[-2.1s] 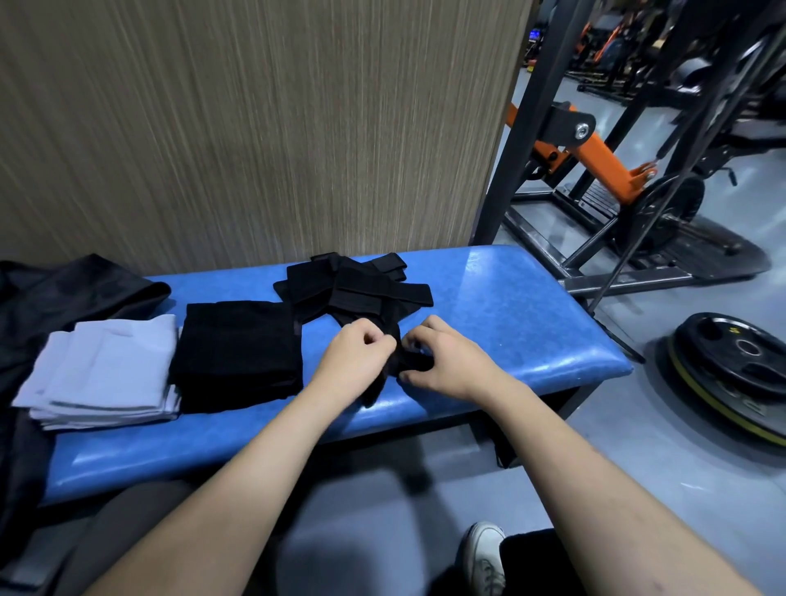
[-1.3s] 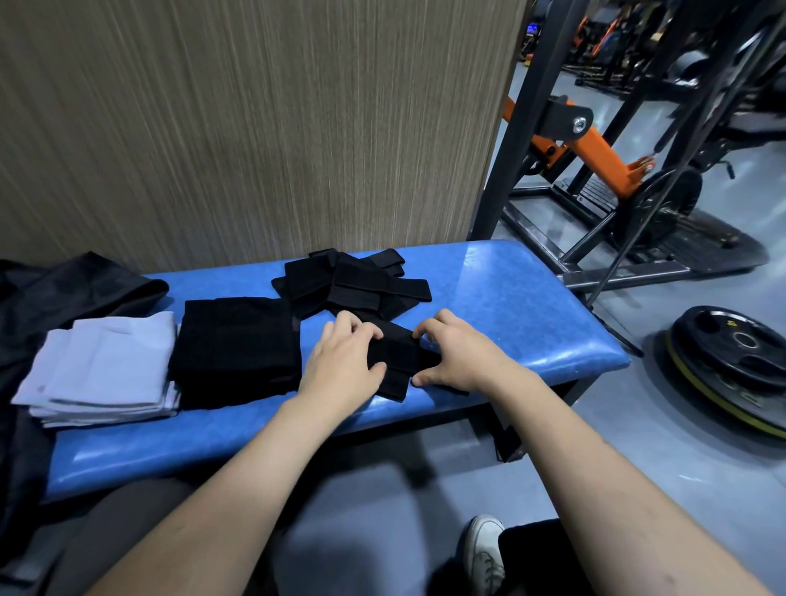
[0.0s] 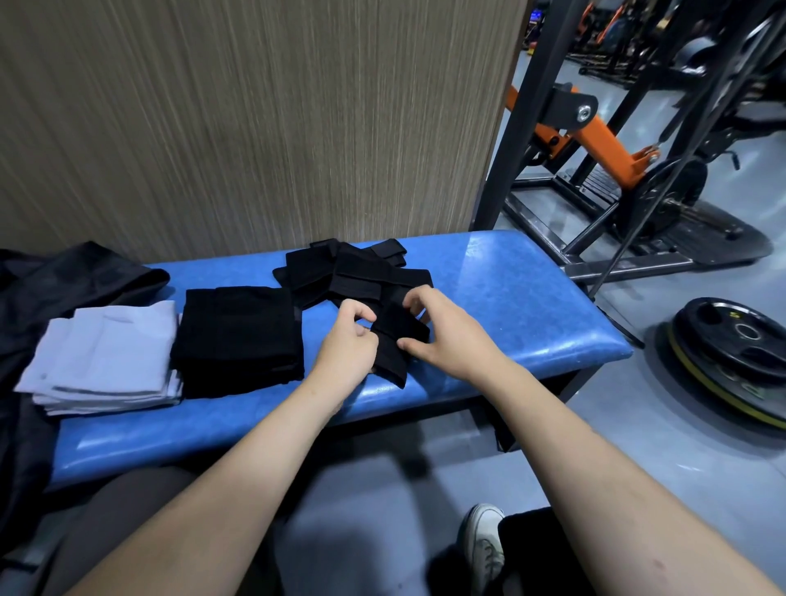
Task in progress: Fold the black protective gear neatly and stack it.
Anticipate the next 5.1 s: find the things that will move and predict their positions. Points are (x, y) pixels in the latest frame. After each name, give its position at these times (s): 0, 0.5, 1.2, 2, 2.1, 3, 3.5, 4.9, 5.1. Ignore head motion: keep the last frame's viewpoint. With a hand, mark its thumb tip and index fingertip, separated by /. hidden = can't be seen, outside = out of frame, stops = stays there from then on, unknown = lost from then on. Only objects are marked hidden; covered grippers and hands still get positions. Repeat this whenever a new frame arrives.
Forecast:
black wrist wrap: (392, 340) (375, 356) (374, 356) (362, 345) stops
black wrist wrap: (372, 274) (372, 274) (372, 274) (372, 270) (371, 270) (377, 266) (394, 274) (448, 325) (439, 327)
left hand: (362, 337)/(374, 322) (355, 344)/(351, 330) (364, 347)/(355, 329) (353, 277)/(334, 257) (357, 276)/(334, 255) (363, 281)/(384, 253) (360, 278)/(385, 243) (429, 316)/(447, 301) (421, 314)/(433, 297)
right hand: (399, 344)/(405, 311) (386, 363)/(374, 342) (376, 362)/(371, 340) (396, 293)/(399, 270) (390, 287)/(396, 260) (381, 288)/(379, 249) (423, 287)/(420, 256) (450, 352)/(458, 311) (460, 349)/(462, 313)

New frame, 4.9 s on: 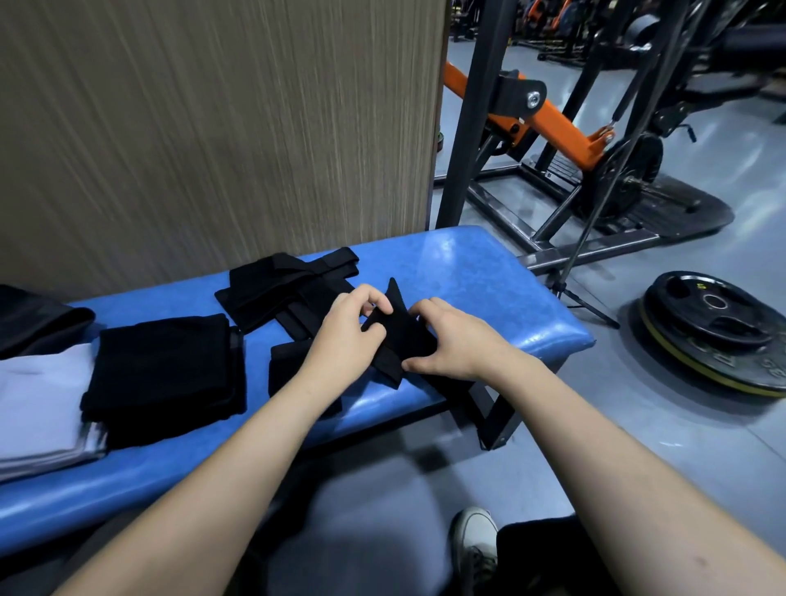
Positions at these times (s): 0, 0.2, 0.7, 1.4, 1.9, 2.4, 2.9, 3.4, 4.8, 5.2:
black wrist wrap: (395, 337) (387, 340) (399, 341) (408, 333) (396, 335) (390, 323) (315, 347) (281, 377) (274, 380) (271, 389)
left hand: (375, 329)/(391, 313) (367, 327)/(377, 308) (424, 373)/(388, 335) (386, 319)/(383, 331) (383, 332)/(397, 312) (369, 321)/(388, 301) (297, 329)/(313, 322) (289, 354)/(292, 343) (303, 412)/(305, 341) (307, 408)/(307, 343)
right hand: (403, 364)/(410, 319) (414, 360)/(414, 321) (426, 361)/(425, 328) (409, 353)/(423, 319) (394, 352)/(389, 302) (409, 327)/(416, 299) (343, 353)/(343, 334) (322, 387)/(312, 351) (320, 387)/(316, 347) (322, 415)/(312, 349)

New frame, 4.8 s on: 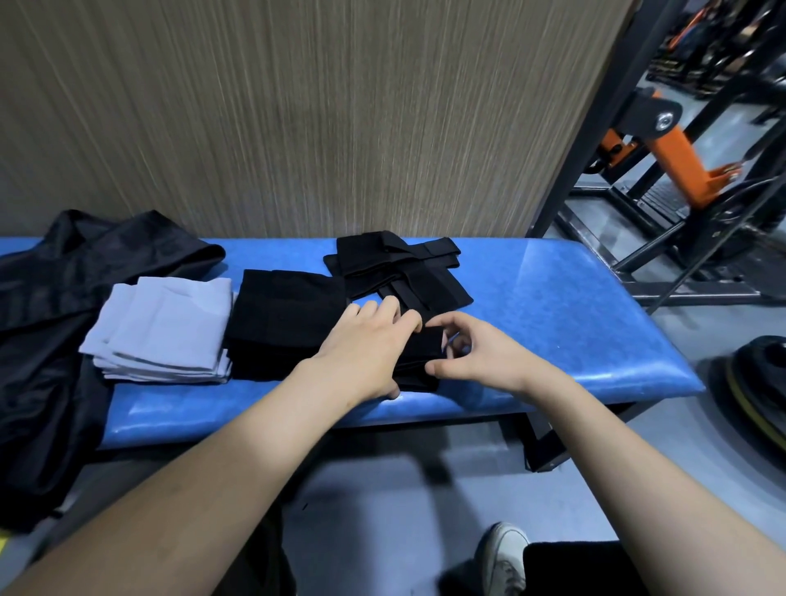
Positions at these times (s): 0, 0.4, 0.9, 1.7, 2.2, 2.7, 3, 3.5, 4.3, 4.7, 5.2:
black wrist wrap: (418, 351) (414, 359) (401, 350) (414, 335) stops
black wrist wrap: (435, 289) (435, 289) (435, 289) (436, 290) (429, 282) (443, 260) (468, 249) (525, 283) (493, 353) (485, 359) (499, 368)
left hand: (401, 388)/(416, 321) (406, 385)/(415, 323) (398, 374)/(393, 318) (427, 297)/(413, 274) (416, 298)/(411, 269) (424, 265)/(424, 251) (453, 242)/(440, 232) (509, 251)/(518, 250) (495, 318)/(505, 319) (491, 329)/(504, 315) (496, 361)/(526, 352)
right hand: (426, 368)/(424, 330) (422, 395)/(419, 330) (403, 387)/(394, 322) (434, 315)/(439, 280) (441, 293)/(432, 277) (459, 262)/(454, 252) (494, 246)/(492, 253) (570, 247)/(528, 271) (603, 318)/(607, 316) (595, 334)/(609, 316) (544, 365)/(514, 336)

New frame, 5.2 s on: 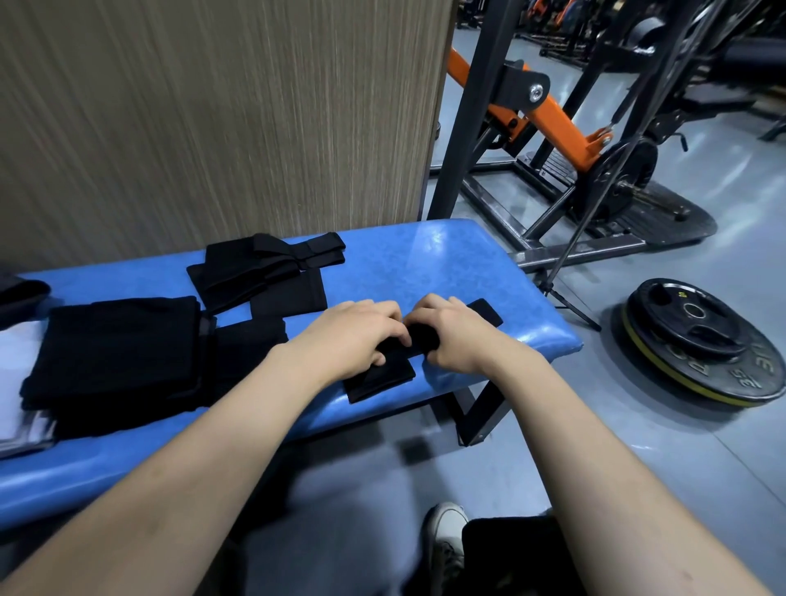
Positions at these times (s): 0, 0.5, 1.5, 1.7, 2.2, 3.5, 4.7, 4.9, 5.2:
black wrist wrap: (387, 362) (394, 360) (420, 336) (421, 334) (393, 321) (370, 327) (237, 353) (239, 354) (253, 349)
left hand: (383, 356)/(411, 341) (386, 337)/(396, 332) (434, 371)/(406, 326) (426, 350)/(406, 324) (382, 317)/(403, 284) (362, 320)/(373, 296) (248, 346)/(244, 318) (250, 345)/(245, 317) (245, 309)/(250, 298)
right hand: (431, 351)/(401, 326) (430, 354)/(410, 325) (444, 345)/(433, 319) (441, 344)/(432, 320) (392, 324)/(402, 288) (390, 325)/(388, 301) (260, 344)/(274, 322) (260, 342)/(275, 322) (306, 304)/(322, 302)

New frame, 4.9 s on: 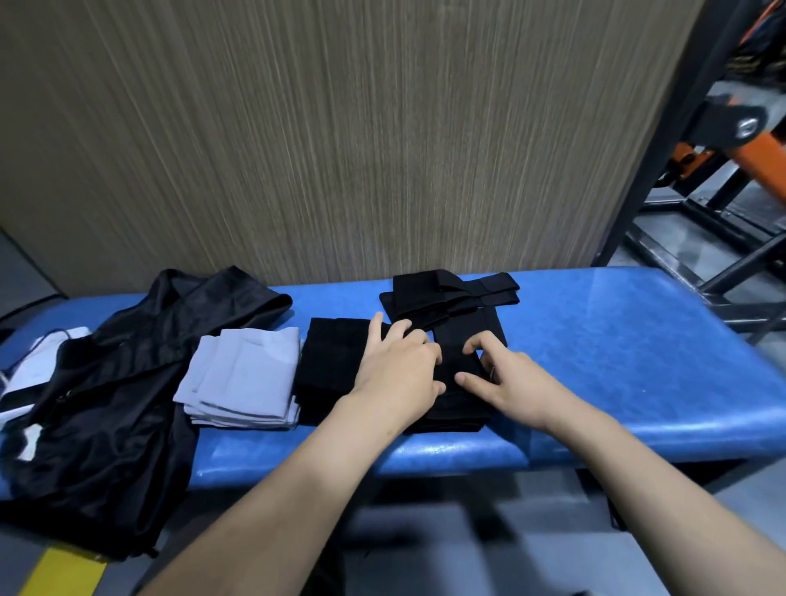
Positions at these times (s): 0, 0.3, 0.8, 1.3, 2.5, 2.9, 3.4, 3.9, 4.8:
black wrist wrap: (456, 383) (471, 379) stops
black wrist wrap: (467, 327) (467, 327) (482, 332) (491, 334) (636, 310) (678, 301) (639, 288) (576, 322) (564, 383)
left hand: (449, 375)/(442, 348) (452, 342)/(452, 332) (481, 329)/(469, 314) (495, 338)/(491, 317) (622, 305)/(635, 308) (668, 293)/(682, 296) (616, 279)/(628, 285) (560, 305)/(562, 309) (550, 380)/(561, 358)
right hand: (458, 374)/(469, 357) (499, 344)/(513, 343) (486, 351)/(482, 324) (511, 333)/(511, 334) (589, 381)/(584, 353) (666, 343)/(714, 304) (651, 334)/(674, 320) (593, 364)/(578, 356) (621, 410)/(617, 370)

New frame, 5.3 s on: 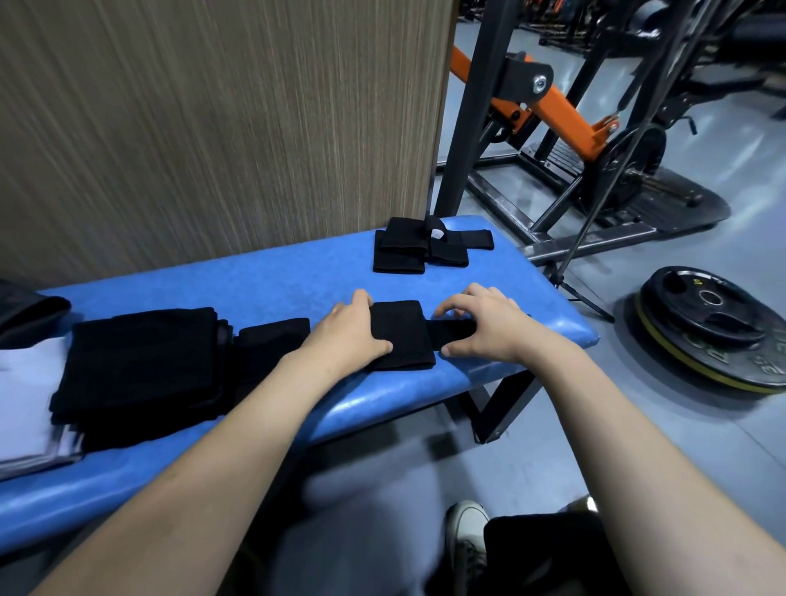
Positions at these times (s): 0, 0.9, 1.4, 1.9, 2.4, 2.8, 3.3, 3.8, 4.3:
black wrist wrap: (400, 334) (425, 324) (424, 342) (409, 328) (402, 315) (411, 321) (401, 321) (392, 327) (415, 331)
left hand: (387, 343)/(369, 307) (393, 317)/(410, 308) (409, 340)/(407, 315) (425, 285)/(418, 313) (382, 313)/(387, 282) (400, 308)/(404, 313) (402, 292)/(399, 285) (370, 315)/(374, 287) (430, 348)/(395, 320)
right hand: (439, 353)/(434, 316) (462, 317)/(446, 294) (453, 333)/(454, 319) (419, 308)/(423, 268) (426, 341)/(428, 288) (418, 321)/(425, 274) (401, 319)/(402, 270) (415, 338)/(416, 316) (429, 348)/(428, 318)

